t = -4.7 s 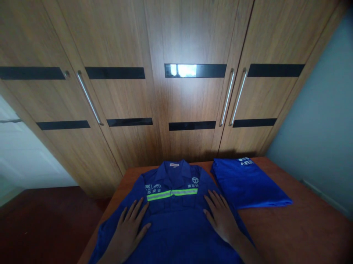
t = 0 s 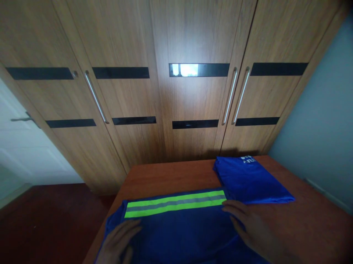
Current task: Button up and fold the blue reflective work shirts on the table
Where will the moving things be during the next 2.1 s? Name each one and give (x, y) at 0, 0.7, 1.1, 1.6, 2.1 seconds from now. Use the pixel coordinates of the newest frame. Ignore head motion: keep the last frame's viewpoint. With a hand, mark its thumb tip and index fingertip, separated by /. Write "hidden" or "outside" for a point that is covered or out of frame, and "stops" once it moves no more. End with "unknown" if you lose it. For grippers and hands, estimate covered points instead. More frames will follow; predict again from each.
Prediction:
left hand: (139, 241)/(150, 225) (181, 248)/(185, 222) (182, 253)/(184, 224) (181, 252)/(183, 226) (188, 253)/(195, 232)
right hand: (231, 219)/(219, 211) (198, 246)/(192, 218) unknown

